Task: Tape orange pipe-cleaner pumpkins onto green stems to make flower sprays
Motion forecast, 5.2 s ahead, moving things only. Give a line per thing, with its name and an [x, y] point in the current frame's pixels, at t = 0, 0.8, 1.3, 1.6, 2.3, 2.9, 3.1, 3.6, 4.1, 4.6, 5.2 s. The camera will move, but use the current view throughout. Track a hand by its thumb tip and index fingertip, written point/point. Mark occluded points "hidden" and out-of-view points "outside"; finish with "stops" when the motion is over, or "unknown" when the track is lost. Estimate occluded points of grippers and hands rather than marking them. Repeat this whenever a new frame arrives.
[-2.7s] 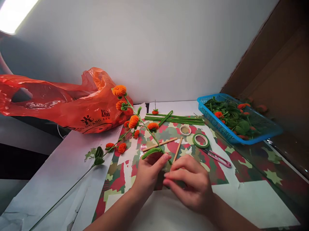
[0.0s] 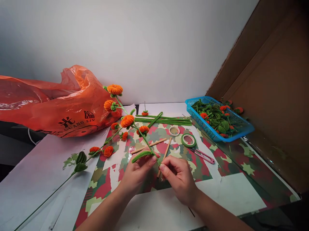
orange pumpkin flower spray on green stem: [142, 136] [141, 138] [136, 136] [135, 137] [142, 142] [146, 143] [146, 141] [145, 144] [148, 143] [147, 142] [151, 145]
left hand: [157, 158]/[156, 156] [157, 156]/[156, 162] [156, 154]/[155, 160] [155, 152]/[153, 158] [160, 162]/[157, 165] [166, 161]/[163, 165] [163, 160]/[162, 163] [164, 161]/[162, 166] [166, 161]/[163, 168] [166, 165]/[162, 171] [165, 170]/[161, 177]
right hand: [162, 165]/[163, 175] [160, 161]/[156, 166] [161, 160]/[164, 156] [153, 201]/[143, 209] [161, 166]/[158, 177] [171, 167]/[171, 169] [170, 165]/[165, 167] [177, 160]/[177, 156] [233, 126]/[231, 124] [229, 116]/[222, 117] [190, 142]/[188, 140]

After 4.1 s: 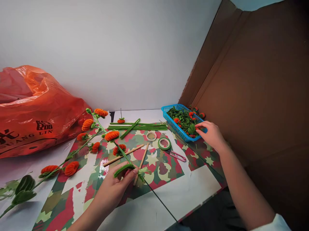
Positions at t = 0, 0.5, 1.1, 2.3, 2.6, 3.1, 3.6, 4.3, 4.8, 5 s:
green pipe-cleaner leaf: hidden hidden [160, 150] [130, 158] [130, 157] [130, 156] [133, 158] stops
left hand: [140, 167]/[138, 175] [140, 170]/[136, 179] [140, 176]/[136, 184] [138, 169]/[139, 172] [137, 169]/[136, 175] [135, 167]/[133, 177] [135, 167]/[130, 178] [133, 167]/[134, 169] [136, 167]/[136, 171] [135, 169]/[135, 174]
right hand: [197, 128]/[195, 127] [194, 121]/[189, 121] [162, 145]/[160, 144] [138, 172]/[138, 158] [139, 171]/[140, 160] [140, 174]/[140, 167] [140, 173]/[133, 168] [139, 173]/[132, 170] [140, 168]/[141, 163] [140, 166]/[142, 163]

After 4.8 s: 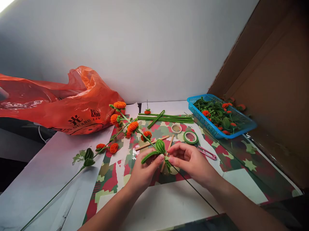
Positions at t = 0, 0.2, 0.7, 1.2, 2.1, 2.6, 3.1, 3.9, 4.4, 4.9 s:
orange pumpkin flower spray on green stem: [147, 138] [147, 139] [148, 142] [157, 141] [150, 141] [140, 142] [134, 142] [140, 139] [138, 138] [138, 137]
green pipe-cleaner leaf: [161, 147] [161, 147] [163, 151] [166, 159] [160, 144] [152, 139] [148, 138] [156, 142] [153, 140] [151, 137]
left hand: [165, 156]/[165, 159] [164, 157]/[164, 162] [166, 163]/[166, 162] [168, 164]/[165, 166] [163, 156]/[164, 157] [158, 149]/[157, 152] [155, 147]/[153, 153] [158, 152]/[160, 150] [156, 151]/[155, 153] [155, 146]/[153, 153]
right hand: [170, 158]/[169, 152] [169, 156]/[171, 153] [167, 166]/[164, 162] [177, 154]/[167, 160] [176, 151]/[173, 144] [178, 156]/[168, 154] [162, 157]/[154, 160] [160, 150]/[164, 153] [166, 149]/[165, 147] [163, 152]/[157, 152]

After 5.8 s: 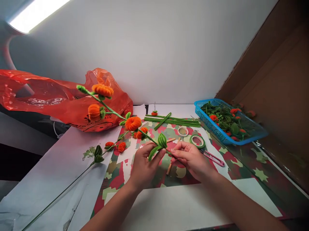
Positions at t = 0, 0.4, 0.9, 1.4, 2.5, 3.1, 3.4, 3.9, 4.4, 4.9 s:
orange pumpkin flower spray on green stem: [148, 137] [148, 136] [146, 140] [150, 140] [154, 137] [155, 136] [154, 138] [153, 138] [154, 138] [159, 134]
green pipe-cleaner leaf: [162, 141] [159, 139] [161, 140] [165, 149] [161, 148] [163, 147] [162, 148] [159, 149] [160, 148] [170, 141]
left hand: [165, 149]/[163, 155] [164, 147]/[162, 153] [165, 150]/[165, 153] [165, 160]/[165, 160] [160, 153]/[163, 149] [160, 153]/[162, 140] [157, 154]/[163, 147] [157, 154]/[162, 147] [155, 152]/[160, 142] [166, 151]/[165, 154]
right hand: [170, 149]/[175, 153] [172, 159]/[167, 163] [172, 147]/[175, 152] [173, 169]/[168, 170] [166, 163]/[168, 170] [166, 163]/[167, 170] [164, 165]/[166, 171] [162, 164]/[164, 171] [163, 163]/[166, 169] [170, 157]/[169, 163]

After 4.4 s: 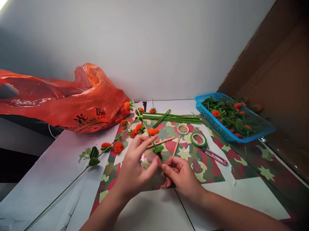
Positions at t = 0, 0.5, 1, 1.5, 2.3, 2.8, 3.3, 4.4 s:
orange pumpkin flower spray on green stem: [151, 138] [157, 133] [156, 135] [158, 138] [157, 131] [162, 133] [160, 137] [154, 137]
green pipe-cleaner leaf: [158, 149] [169, 141] [165, 145] [169, 136] [161, 142] [172, 141] [172, 139] [163, 135]
green floral tape roll: [198, 139] [198, 139] [198, 139] [198, 139] [198, 139] [198, 139] [198, 139] [181, 144]
left hand: [153, 154]/[158, 143] [164, 153]/[163, 155] [165, 153]/[167, 157] [169, 157]/[171, 154] [168, 152]/[169, 153] [170, 157]/[170, 158] [170, 159]/[175, 158] [169, 157]/[174, 165]
right hand: [161, 165]/[165, 171] [169, 159]/[168, 164] [168, 163]/[166, 165] [171, 160]/[173, 163] [171, 158]/[169, 160] [170, 159]/[169, 164] [171, 168]/[169, 166] [183, 149]/[180, 135]

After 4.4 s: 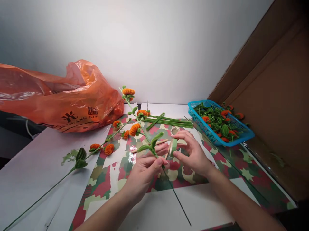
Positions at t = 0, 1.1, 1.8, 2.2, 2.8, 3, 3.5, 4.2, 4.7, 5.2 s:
orange pumpkin flower spray on green stem: [148, 139] [157, 139] [151, 137] [145, 135] [147, 135] [146, 136] [157, 132] [156, 130] [157, 129] [164, 129]
green pipe-cleaner leaf: [157, 138] [166, 141] [159, 136] [151, 134] [152, 133] [151, 133] [165, 134] [165, 130] [166, 131] [172, 133]
green floral tape roll: [173, 147] [168, 167] [167, 164] [163, 165] [166, 159] [164, 159] [177, 161] [196, 184] [178, 181] [178, 181]
left hand: [161, 159]/[166, 167] [164, 162]/[164, 177] [158, 158]/[160, 168] [148, 159]/[149, 168] [153, 155]/[152, 163] [151, 156]/[150, 164] [169, 152]/[172, 157] [163, 150]/[165, 164] [158, 149]/[159, 164] [156, 150]/[159, 164]
right hand: [175, 152]/[173, 138] [174, 168]/[171, 172] [179, 161]/[176, 161] [186, 152]/[184, 148] [202, 165]/[196, 161] [191, 158]/[188, 156] [191, 145]/[190, 138] [166, 152]/[162, 145] [158, 154]/[157, 144] [157, 153]/[158, 151]

